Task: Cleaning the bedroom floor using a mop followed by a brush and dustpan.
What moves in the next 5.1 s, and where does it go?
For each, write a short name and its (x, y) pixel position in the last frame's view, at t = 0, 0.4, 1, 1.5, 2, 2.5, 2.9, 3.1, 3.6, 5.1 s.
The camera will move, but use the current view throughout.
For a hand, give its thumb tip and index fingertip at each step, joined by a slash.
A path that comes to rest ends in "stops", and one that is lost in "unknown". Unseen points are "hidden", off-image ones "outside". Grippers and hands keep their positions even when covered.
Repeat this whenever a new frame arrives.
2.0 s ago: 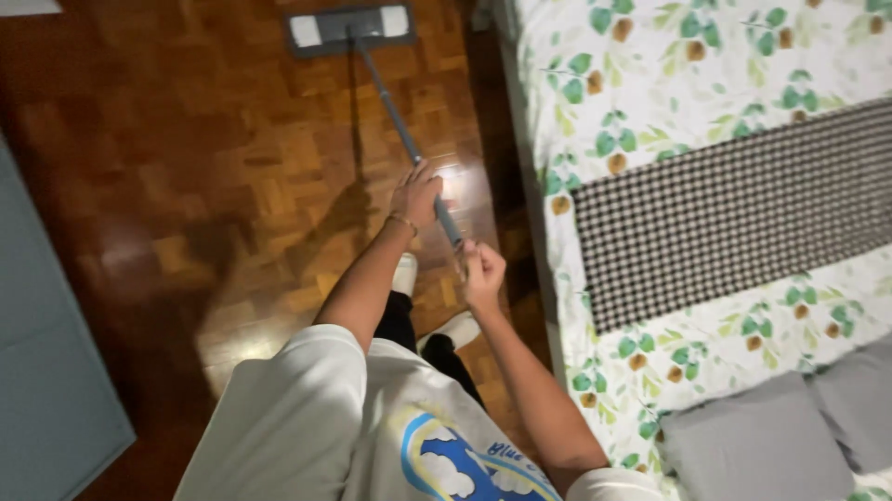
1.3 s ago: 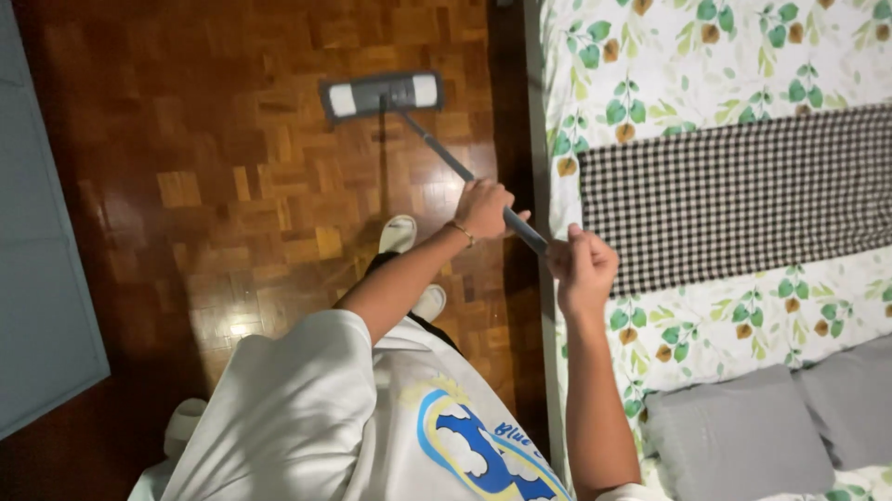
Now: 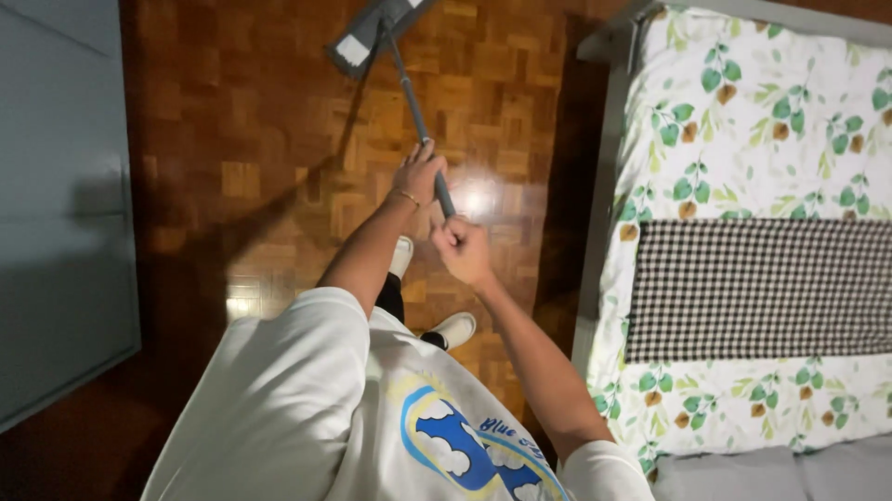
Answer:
grey flat mop: (379, 25) (376, 58) (363, 201) (308, 149) (230, 51) (195, 40) (177, 158) (161, 204) (105, 154) outside
left hand: (446, 185)/(445, 171) (456, 186)/(455, 181) (498, 271)/(489, 275) (443, 251)/(440, 256) (375, 196)/(378, 200) (348, 172)/(344, 176) (343, 242)/(337, 238) (337, 269)/(330, 259) (290, 253)/(287, 262) (203, 212)/(192, 214)
right hand: (437, 232)/(456, 250) (447, 237)/(466, 260) (559, 299)/(578, 342) (461, 298)/(492, 341) (349, 242)/(374, 277) (299, 221)/(325, 255) (292, 295)/(322, 333) (268, 322)/(301, 362) (176, 354)/(210, 377) (51, 288)/(85, 306)

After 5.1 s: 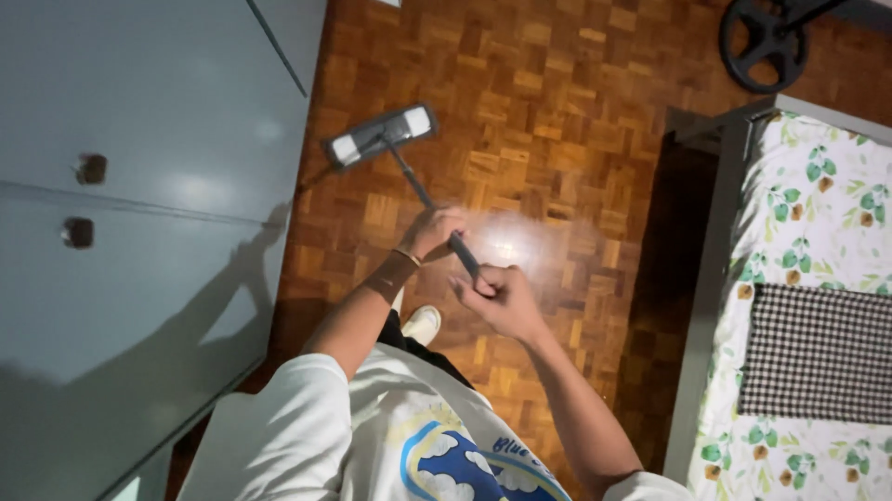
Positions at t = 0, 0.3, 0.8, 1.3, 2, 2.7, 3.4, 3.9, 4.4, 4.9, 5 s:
grey flat mop: (381, 136) (381, 160) (346, 85) (304, 20) outside outside outside outside outside outside outside
left hand: (466, 238)/(458, 239) (486, 249)/(476, 253) (469, 202)/(460, 203) (467, 79)/(459, 73) outside outside outside outside outside outside outside
right hand: (456, 284)/(495, 301) (492, 298)/(533, 313) (483, 236)/(512, 246) outside/(514, 8) outside outside outside outside outside outside outside

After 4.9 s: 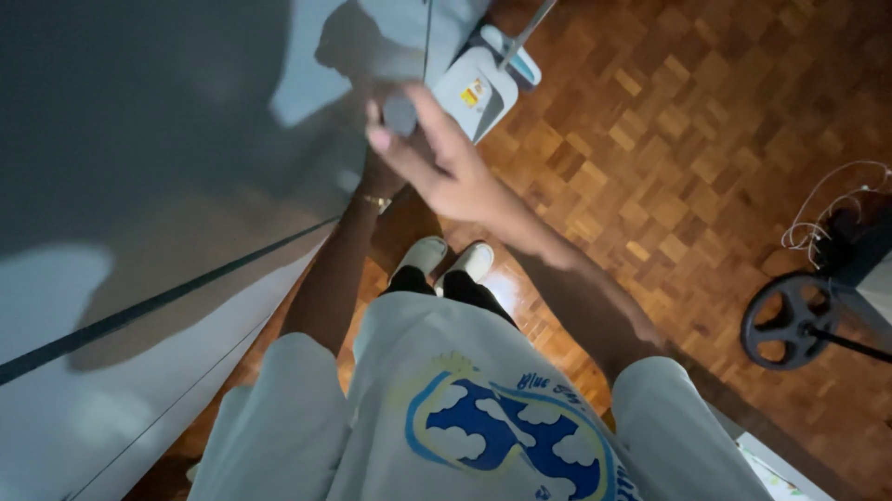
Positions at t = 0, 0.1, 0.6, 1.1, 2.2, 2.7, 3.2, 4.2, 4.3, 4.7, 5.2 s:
grey flat mop: (400, 116) (394, 78) (452, 136) (465, 119) (478, 59) (550, 28) (603, 16) (585, 31) (583, 34) (581, 28) (578, 28)
white dustpan with teal handle: (475, 93) (475, 93) (475, 93) (475, 93) (482, 106) (540, 126) (547, 132) stops
long-handled white brush: (513, 56) (513, 56) (513, 56) (513, 56) (531, 66) (608, 106) (617, 123) stops
left hand: (457, 149)/(446, 156) (454, 138)/(445, 146) (461, 72)/(466, 64) (459, 31)/(455, 57) outside/(481, 13) outside outside outside outside outside outside
right hand: (374, 140)/(363, 112) (371, 101)/(360, 76) (482, 78)/(500, 10) (623, 17)/outside outside (746, 52)/(751, 54) (768, 84)/(777, 84) (771, 83)/(777, 79) (769, 83)/(777, 81) stops

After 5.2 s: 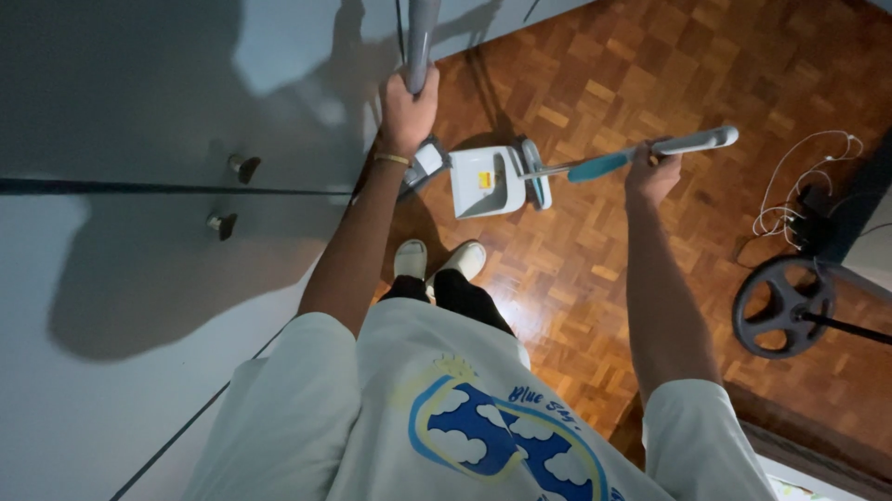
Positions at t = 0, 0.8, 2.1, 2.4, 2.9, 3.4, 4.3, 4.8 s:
grey flat mop: (417, 168) (416, 167) (422, 163) (415, 168) (427, 151) (456, 115) (449, 108) (449, 110)
white dustpan with teal handle: (488, 181) (487, 179) (485, 178) (490, 178) (499, 173) (511, 169) (505, 156) (510, 157)
long-handled white brush: (537, 173) (536, 171) (536, 170) (538, 172) (546, 167) (558, 164) (553, 151) (557, 143)
left hand: (433, 68)/(433, 89) (430, 71)/(428, 91) (427, 124)/(420, 98) (429, 124)/(412, 146) (427, 66)/(426, 75) outside (466, 24)/(439, 44) (611, 202)/(594, 187)
right hand: (646, 146)/(654, 143) (648, 145)/(657, 142) (650, 145)/(659, 144) (652, 141)/(662, 140) (646, 160)/(657, 151) (647, 162)/(657, 156) (647, 153)/(647, 150) (631, 167)/(635, 166)

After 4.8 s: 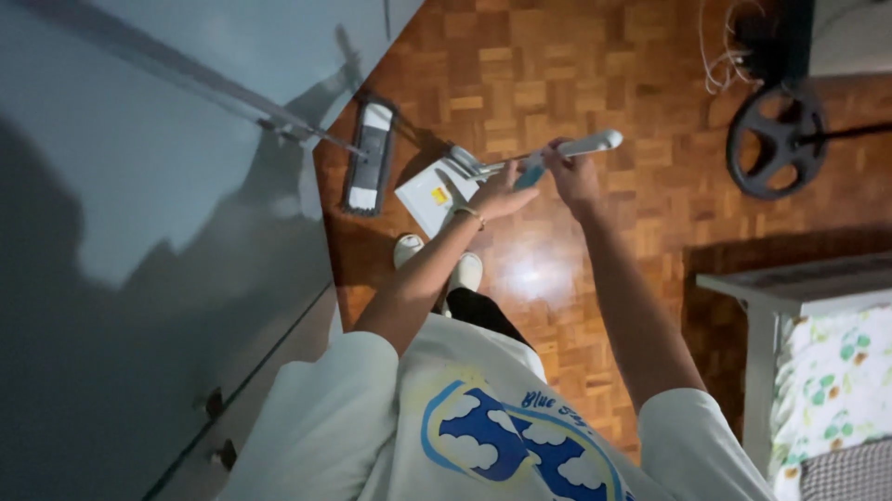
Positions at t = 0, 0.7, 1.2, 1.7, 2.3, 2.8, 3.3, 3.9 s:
white dustpan with teal handle: (436, 198) (461, 209) (478, 219) (503, 193) (569, 205) (568, 207) (555, 142) (544, 89)
long-handled white brush: (470, 164) (495, 184) (515, 189) (603, 191) (618, 197) (628, 169) (612, 113) (566, 86)
left hand: (547, 189)/(527, 176) (540, 207)/(527, 198) (553, 221)/(533, 219) (548, 205)/(553, 207) (555, 220)/(572, 215) (555, 190)/(560, 153) (526, 136)/(547, 95) (530, 90)/(537, 49)
right hand: (545, 151)/(550, 144) (549, 181)/(551, 175) (591, 173)/(587, 169) (626, 164)/(633, 172) (660, 199)/(643, 198) (645, 233)/(651, 215) (647, 214)/(643, 211) (603, 192)/(607, 194)

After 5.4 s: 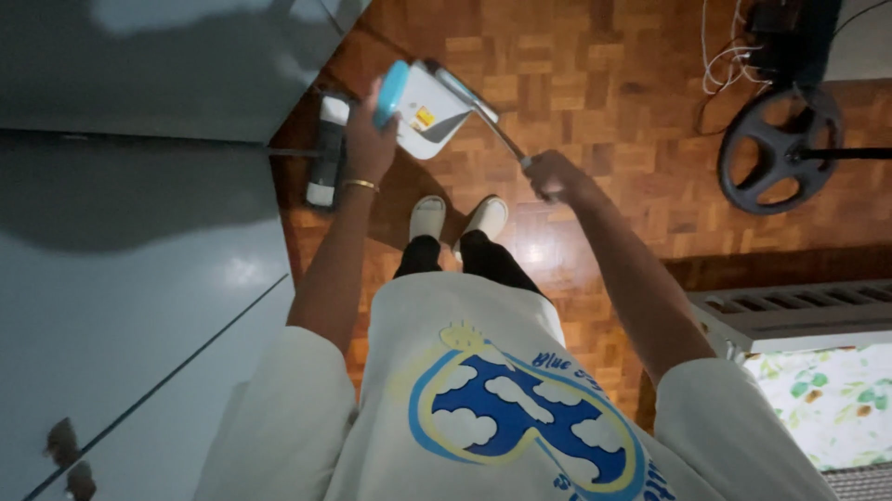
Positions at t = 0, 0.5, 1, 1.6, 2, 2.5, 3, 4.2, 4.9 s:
white dustpan with teal handle: (426, 116) (402, 119) (396, 116) (367, 101) (366, 98) (359, 95) (361, 83) (520, 60) (531, 21)
long-handled white brush: (463, 92) (472, 21) (420, 87) outside (399, 50) (397, 21) (403, 35) (598, 35) outside
left hand: (396, 119)/(378, 79) (373, 136)/(353, 101) (365, 127)/(338, 94) (350, 121)/(324, 79) (352, 111)/(326, 72) (344, 103)/(314, 71) (351, 87)/(322, 53) (499, 60)/(498, 10) (499, 6)/outside
right hand: (525, 171)/(527, 182) (520, 115)/(519, 119) (493, 165)/(497, 176) (492, 72)/(491, 81) (467, 151)/(471, 154) (480, 109)/(486, 104) (478, 145)/(483, 145) (613, 144)/(620, 144) (648, 92)/(641, 100)

